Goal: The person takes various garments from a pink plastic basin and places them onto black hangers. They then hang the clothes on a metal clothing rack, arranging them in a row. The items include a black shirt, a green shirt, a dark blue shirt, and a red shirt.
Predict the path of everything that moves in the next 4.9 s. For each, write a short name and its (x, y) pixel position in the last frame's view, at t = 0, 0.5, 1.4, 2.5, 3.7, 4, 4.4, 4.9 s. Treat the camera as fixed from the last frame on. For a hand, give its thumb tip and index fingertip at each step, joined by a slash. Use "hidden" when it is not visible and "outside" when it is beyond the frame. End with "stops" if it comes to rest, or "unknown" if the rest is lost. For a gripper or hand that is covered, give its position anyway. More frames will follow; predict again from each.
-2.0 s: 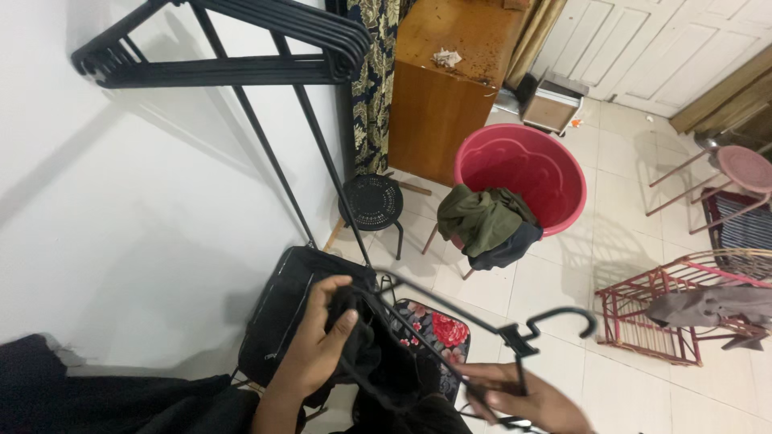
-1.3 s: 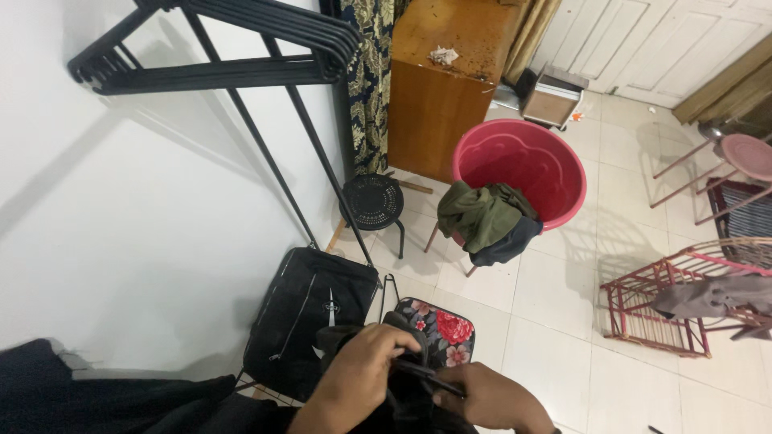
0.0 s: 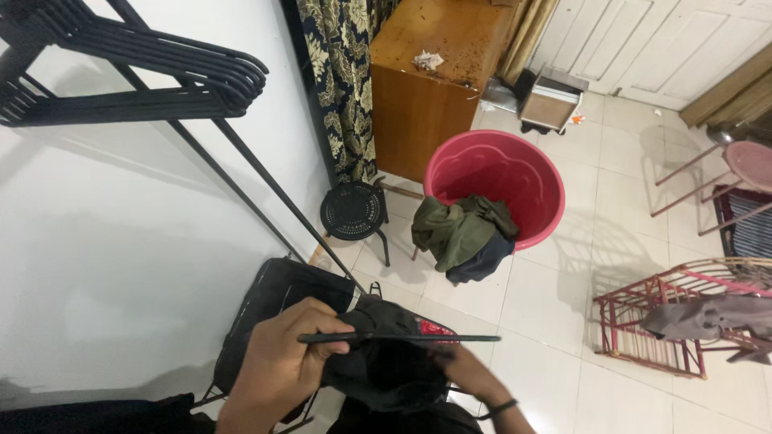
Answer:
black shirt: (386, 368) (426, 329) (418, 348) (452, 324) (443, 339) (456, 342) (420, 311) (375, 316)
black plastic hanger: (380, 339) (395, 301) (423, 320) (503, 316) (483, 298) (476, 300) (432, 288) (368, 285)
left hand: (353, 335)/(345, 326) (366, 303)/(354, 301) (366, 306)/(365, 286) (398, 318)/(406, 312) (411, 301)/(405, 312) (425, 337)/(407, 329) (390, 329)/(367, 325) (340, 332)/(329, 331)
right hand: (433, 358)/(427, 348) (511, 308)/(491, 302) (484, 346)/(487, 342) (520, 328)/(493, 293) (507, 289)/(465, 305) (500, 318)/(498, 262) (472, 301)/(476, 290) (440, 299)/(440, 288)

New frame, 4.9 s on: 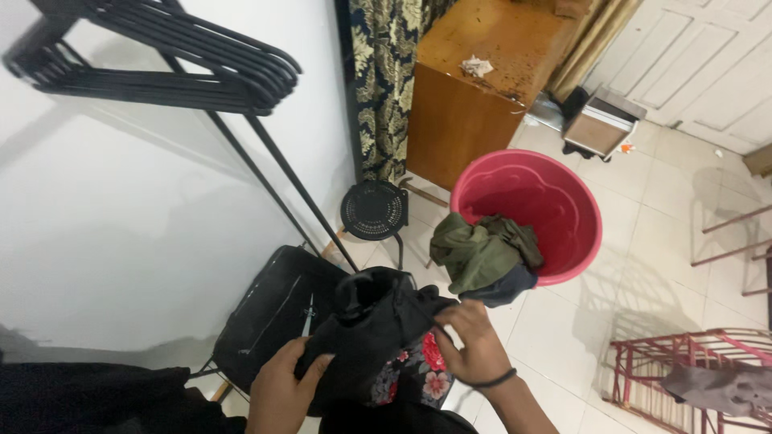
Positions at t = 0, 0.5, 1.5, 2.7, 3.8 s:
black shirt: (368, 338) (354, 328) (228, 323) outside (108, 366)
black plastic hanger: (364, 307) (345, 320) (225, 308) outside outside
left hand: (329, 349)/(319, 344) (304, 369)/(305, 345) (228, 370)/(249, 347) outside outside
right hand: (438, 332)/(439, 321) (386, 370)/(378, 350) (316, 400)/(305, 363) outside outside

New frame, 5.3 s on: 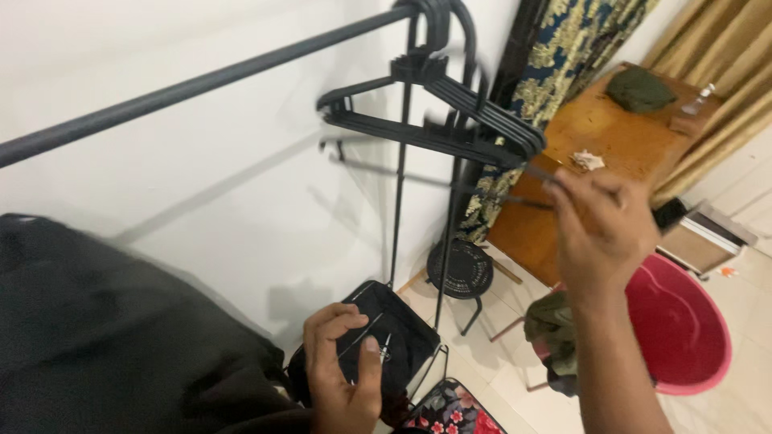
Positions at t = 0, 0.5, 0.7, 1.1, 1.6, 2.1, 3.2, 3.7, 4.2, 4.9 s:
olive green shirt: (551, 328) (551, 328) (551, 328) (551, 328) (571, 349) (561, 359) outside (751, 337) (544, 420) (416, 396)
black plastic hanger: (464, 163) (508, 319) (515, 351) (495, 346) (481, 400) (485, 381) (485, 372) (464, 357) (475, 393) outside
left hand: (370, 340)/(362, 319) (468, 324)/(463, 295) (487, 345)/(482, 340) (461, 346)/(459, 352) (445, 370)/(448, 363) (476, 362)/(476, 356) (476, 349)/(480, 368) (479, 323)/(474, 314) (533, 414)/(511, 374) (407, 364)/(419, 365)
right hand: (553, 187)/(562, 177) (593, 339)/(602, 328) (602, 377)/(623, 350) (667, 388)/(673, 383) (614, 341)/(626, 342) (581, 329)/(580, 303) outside outside (618, 362)/(585, 368) outside/(471, 416)

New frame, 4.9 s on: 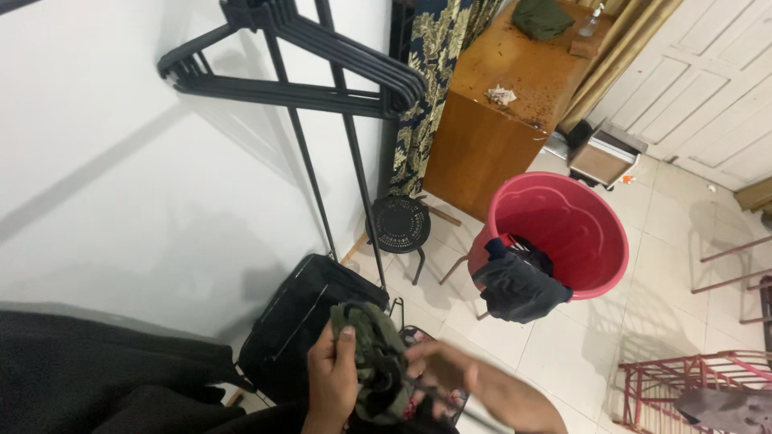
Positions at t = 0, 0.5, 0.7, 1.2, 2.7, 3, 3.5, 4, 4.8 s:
olive green shirt: (372, 356) (368, 355) (360, 353) (369, 374) (367, 346) (405, 310) (490, 321) (514, 331) (527, 301)
black plastic hanger: (440, 398) (420, 432) outside (421, 400) (399, 380) (432, 376) (520, 315) (575, 324) (548, 295)
left hand: (351, 329)/(364, 327) (341, 336)/(348, 328) (325, 333)/(338, 318) (367, 363)/(368, 361) (368, 368)/(368, 335) (362, 377)/(361, 339) (391, 403)/(392, 369) (424, 383)/(432, 350) (528, 368)/(511, 323)
right hand: (465, 362)/(411, 359) (426, 418)/(391, 398) outside/(428, 403) outside/(406, 398) (390, 398)/(386, 359) (411, 394)/(417, 332) (475, 306)/(483, 289) (562, 307)/(565, 288) (506, 299)/(519, 278)

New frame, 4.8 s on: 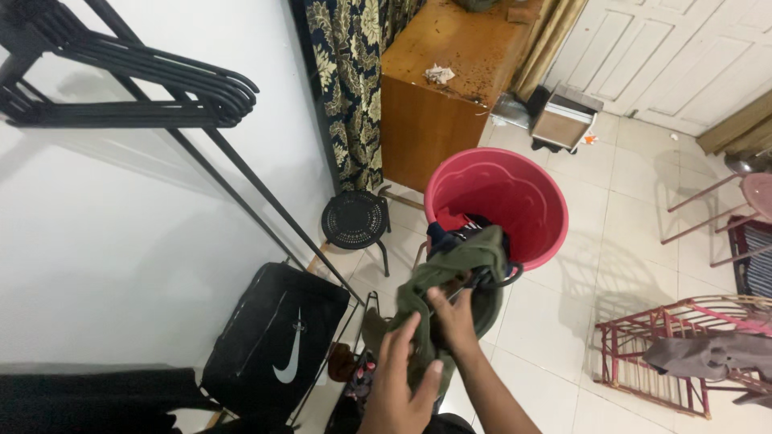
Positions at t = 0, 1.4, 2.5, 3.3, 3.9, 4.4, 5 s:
olive green shirt: (446, 289) (439, 324) (429, 417) (447, 368) (432, 373) (415, 377) (402, 344)
black plastic hanger: (476, 280) (454, 311) (403, 365) (424, 380) (428, 347) (423, 337) (378, 325)
left hand: (431, 362)/(416, 317) (469, 368)/(461, 340) (378, 365)/(362, 374) (410, 381)/(411, 373) (403, 380)/(403, 360) (368, 332)/(371, 334) (339, 374)/(346, 384)
right hand: (433, 288)/(451, 264) (447, 345)/(443, 313) (502, 374)/(486, 390) (524, 321)/(518, 314) (497, 354)/(499, 346) (503, 350)/(498, 344) (437, 312)/(432, 282)

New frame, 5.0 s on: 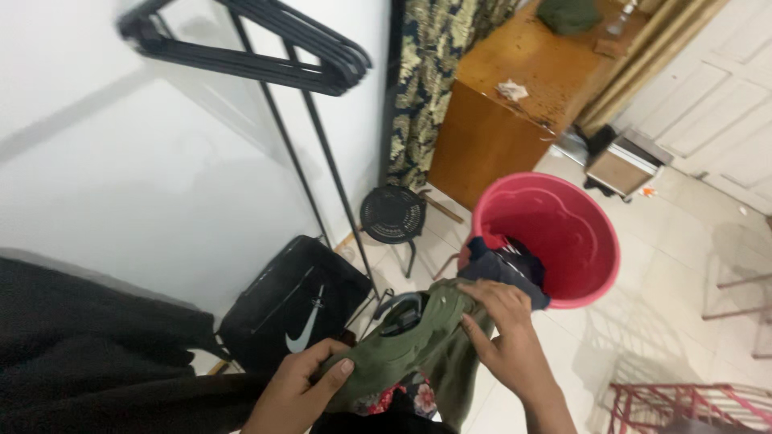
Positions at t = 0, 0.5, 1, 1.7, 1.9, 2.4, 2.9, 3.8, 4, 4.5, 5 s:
olive green shirt: (410, 344) (330, 333) (246, 295) (56, 282) (19, 267) (113, 322) stops
black plastic hanger: (401, 319) (279, 287) (70, 242) outside outside outside outside hidden hidden hidden hidden
black plastic hanger: hidden hidden hidden hidden hidden hidden (224, 17) (293, 270) (322, 288) (388, 286) (398, 292)
dark blue shirt: (504, 271) (504, 271) (504, 271) (504, 271) (504, 271) (504, 271) (504, 271) (504, 271) (504, 271) (504, 271) (496, 291)
left hand: (353, 358)/(356, 369) (212, 315)/(180, 287) (111, 362)/(55, 314) outside outside (130, 400)/(109, 385) (185, 311)/(186, 300) (323, 285)/(331, 260) (364, 297)/(366, 290) (399, 318)/(394, 306) (410, 321)/(405, 311)
right hand: (462, 321)/(464, 290) (359, 339)/(362, 343) (208, 376)/(197, 313) outside outside (56, 235)/(41, 211) (295, 43)/(295, 28) (348, 306)/(340, 287) (366, 337)/(360, 319) (536, 260)/(535, 260) (513, 257)/(510, 268)

